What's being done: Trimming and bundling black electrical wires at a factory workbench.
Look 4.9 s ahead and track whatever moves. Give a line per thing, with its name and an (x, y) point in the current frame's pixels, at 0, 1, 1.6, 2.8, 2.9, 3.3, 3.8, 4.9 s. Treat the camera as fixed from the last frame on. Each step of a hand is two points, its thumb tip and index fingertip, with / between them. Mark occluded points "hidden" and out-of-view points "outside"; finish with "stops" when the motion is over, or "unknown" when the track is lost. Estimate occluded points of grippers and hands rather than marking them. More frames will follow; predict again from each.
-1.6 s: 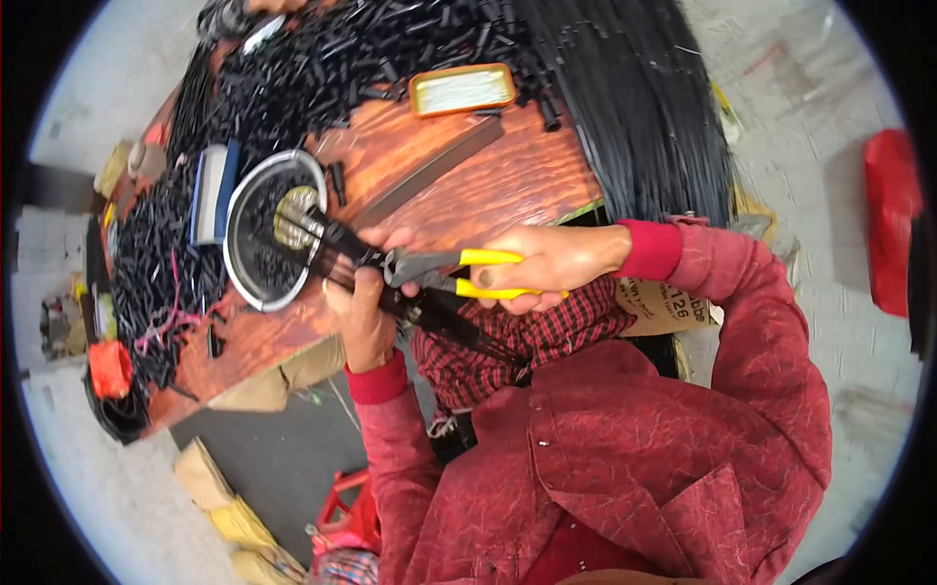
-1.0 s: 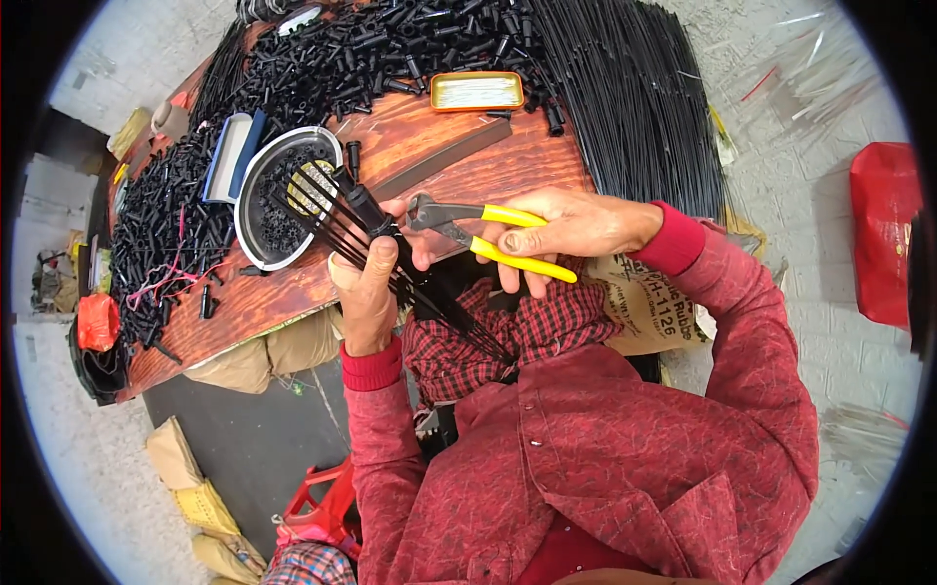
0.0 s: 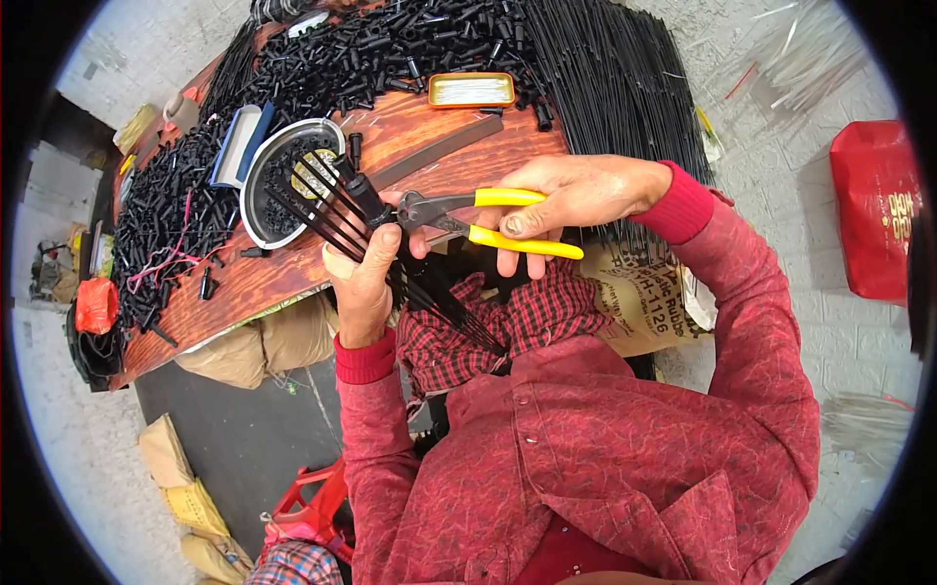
yellow-handled end-cutting pliers: (471, 216) (461, 237) (448, 211) (308, 186) (307, 186) (303, 178) (297, 178) (375, 148)
bundle of black rods with plastic hub: (387, 252) (383, 266) (391, 262) (318, 292) (320, 293) (321, 291) (334, 290) (368, 263)
left hand: (395, 224)/(395, 198) (374, 242)/(383, 205) (364, 227)/(368, 196) (297, 278)/(306, 252) (298, 276)/(307, 251) (300, 270)/(307, 248) (310, 264)/(308, 246) (350, 232)/(354, 205)
right hand: (500, 228)/(485, 238) (475, 247)/(478, 270) (472, 231)/(481, 247) (328, 172)/(328, 165) (328, 173)/(328, 165) (322, 177)/(318, 168) (314, 176)/(307, 175) (368, 185)/(387, 199)

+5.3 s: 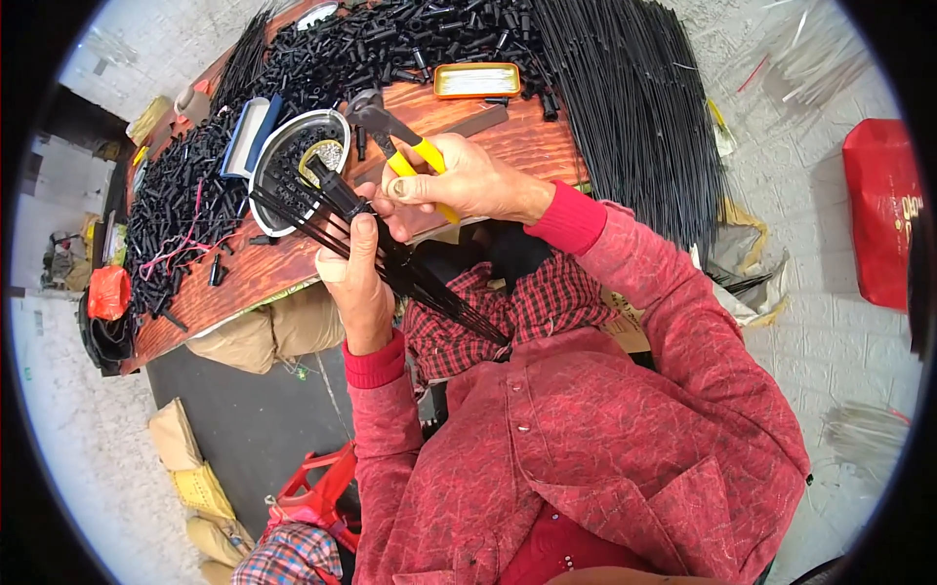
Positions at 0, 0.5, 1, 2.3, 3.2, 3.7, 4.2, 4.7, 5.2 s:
yellow-handled end-cutting pliers: (406, 152) (410, 167) (412, 220) (415, 170) (412, 171) (405, 180) (389, 175) (397, 165) (413, 247)
left hand: (366, 215)/(365, 189) (384, 226)/(380, 197) (382, 215)/(368, 192) (365, 233)/(373, 181) (368, 226)/(375, 185) (375, 229)/(370, 190) (376, 230)/(370, 193) (368, 225)/(369, 186) (384, 216)/(371, 185)
right hand: (393, 193)/(393, 197) (397, 210)/(385, 211) (428, 213)/(416, 200) (393, 202)/(387, 210) (386, 205)/(375, 203) (383, 212)/(376, 208) (379, 207)/(377, 205) (384, 207)/(373, 207) (414, 229)/(418, 214)

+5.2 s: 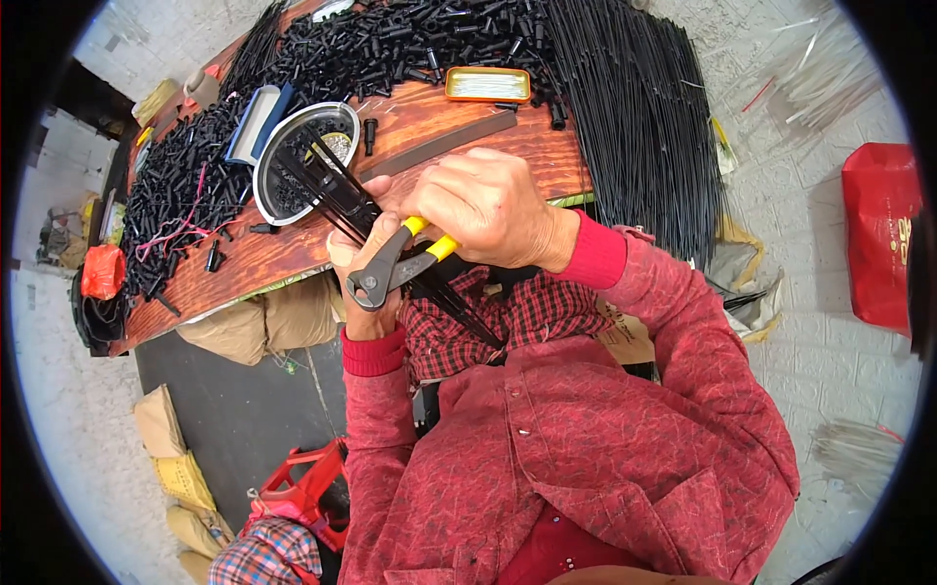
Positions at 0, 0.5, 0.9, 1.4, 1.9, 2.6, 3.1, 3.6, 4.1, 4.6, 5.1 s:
yellow-handled end-cutting pliers: (420, 241) (451, 197) (453, 221) (445, 227) (439, 245) (407, 290) (418, 278) (455, 232) (449, 228) (446, 227) (452, 222)
bundle of black rods with plastic hub: (388, 246) (382, 265) (386, 269) (379, 271) (378, 272) (374, 271) (375, 268) (381, 263) (378, 265) (380, 269) (381, 272)
left hand: (392, 209)/(379, 178) (378, 246)/(372, 173) (391, 264)/(384, 182) (384, 262)/(385, 202) (379, 262)/(375, 201) (364, 266)/(374, 201) (371, 261)/(377, 203) (387, 245)/(387, 196) (390, 249)/(386, 203) (384, 262)/(388, 203) (390, 272)/(399, 205)
right hand: (422, 224)/(428, 209) (445, 228)/(460, 243) (462, 244)/(481, 258) (443, 255)/(478, 270) (435, 263)/(453, 288) (400, 288)/(395, 331) (422, 275)/(419, 323) (449, 251)/(459, 272) (446, 249)/(463, 265) (440, 250)/(469, 270) (449, 246)/(484, 262)

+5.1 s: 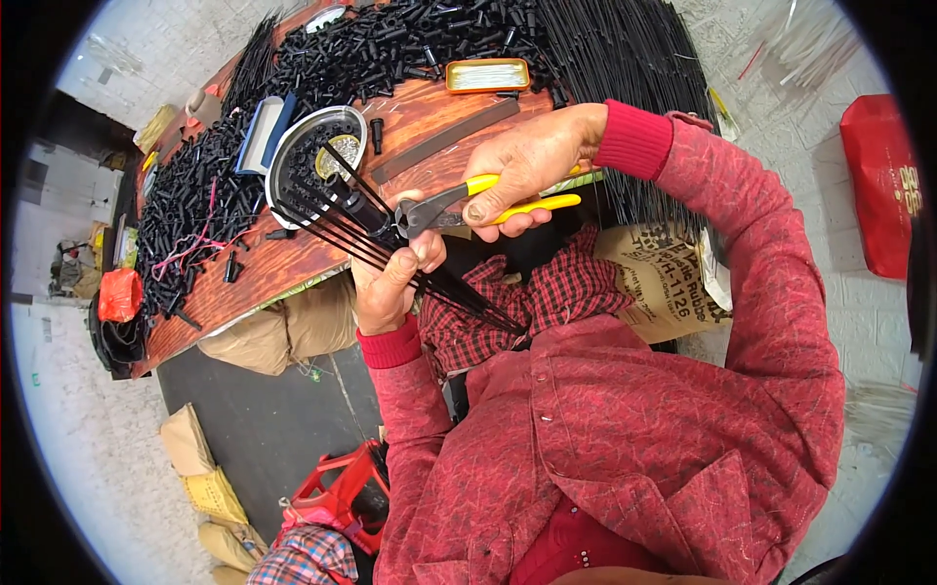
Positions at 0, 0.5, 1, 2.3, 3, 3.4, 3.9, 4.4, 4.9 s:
yellow-handled end-cutting pliers: (467, 202) (472, 196) (459, 207) (444, 158) (444, 155) (438, 153) (442, 151) (468, 218) (477, 183)
bundle of black rods with plastic hub: (401, 257) (404, 258) (409, 245) (415, 239) stops
left hand: (410, 255)/(413, 192) (412, 254)/(416, 188) (415, 224)/(398, 174) (418, 211)/(403, 166) (423, 209)/(406, 166) (417, 210)/(404, 167) (422, 208)/(405, 167) (420, 212)/(409, 183) (434, 210)/(416, 181)
right hand: (466, 225)/(501, 240) (472, 219)/(506, 236) (446, 233)/(443, 210) (415, 186)/(403, 184) (416, 181)/(411, 186) (410, 182)/(404, 185) (412, 182)/(408, 189) (455, 219)/(445, 202) (467, 210)/(482, 216)

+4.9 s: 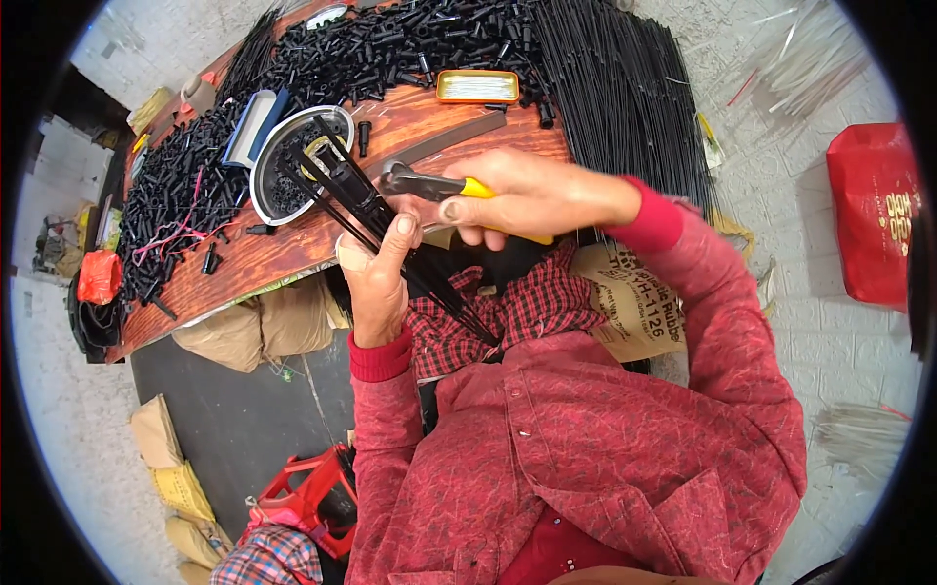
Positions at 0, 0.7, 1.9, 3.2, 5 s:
yellow-handled end-cutting pliers: (458, 192) (462, 201) (451, 223) (449, 278) (436, 172)
bundle of black rods with plastic hub: (394, 244) (389, 248) (381, 252) (381, 273) (390, 242)
left hand: (413, 216)/(399, 185) (414, 224)/(409, 209) (400, 239)/(398, 204) (399, 281)/(405, 235) (386, 213)/(398, 174)
right hand: (445, 218)/(460, 225) (452, 223)/(465, 235) (437, 238)/(448, 255) (438, 270)/(465, 316) (405, 192)/(401, 203)

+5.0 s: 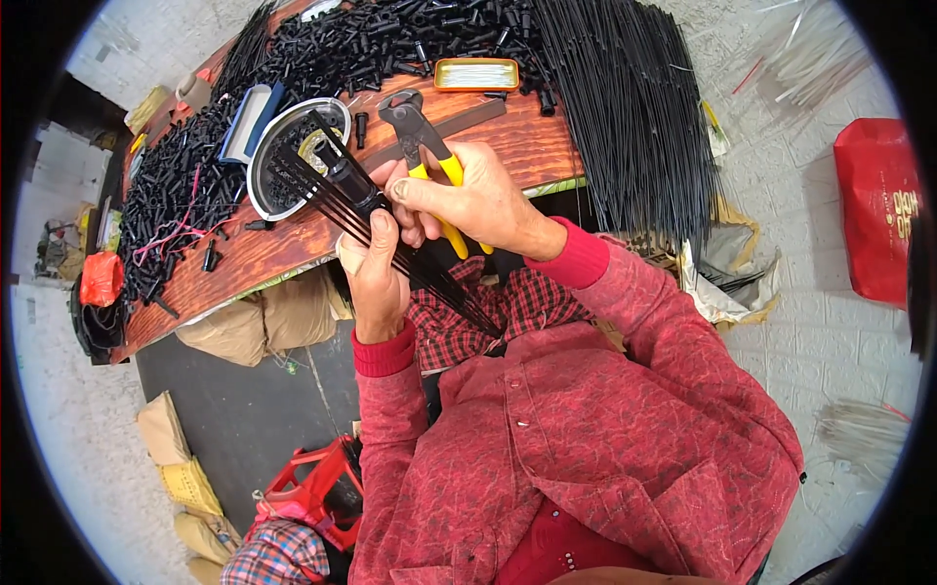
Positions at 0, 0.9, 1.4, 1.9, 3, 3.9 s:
yellow-handled end-cutting pliers: (432, 164) (425, 161) (419, 159) (452, 180) (451, 191) (458, 201)
left hand: (381, 207)/(394, 167) (389, 205)/(391, 167) (381, 202)/(398, 211) (369, 206)/(378, 159) (355, 200)/(376, 160) (370, 205)/(381, 170)
right hand: (400, 186)/(397, 197) (391, 184)/(390, 192) (388, 185)/(389, 184) (430, 190)/(431, 207) (451, 204)/(463, 196) (456, 217)/(475, 225)

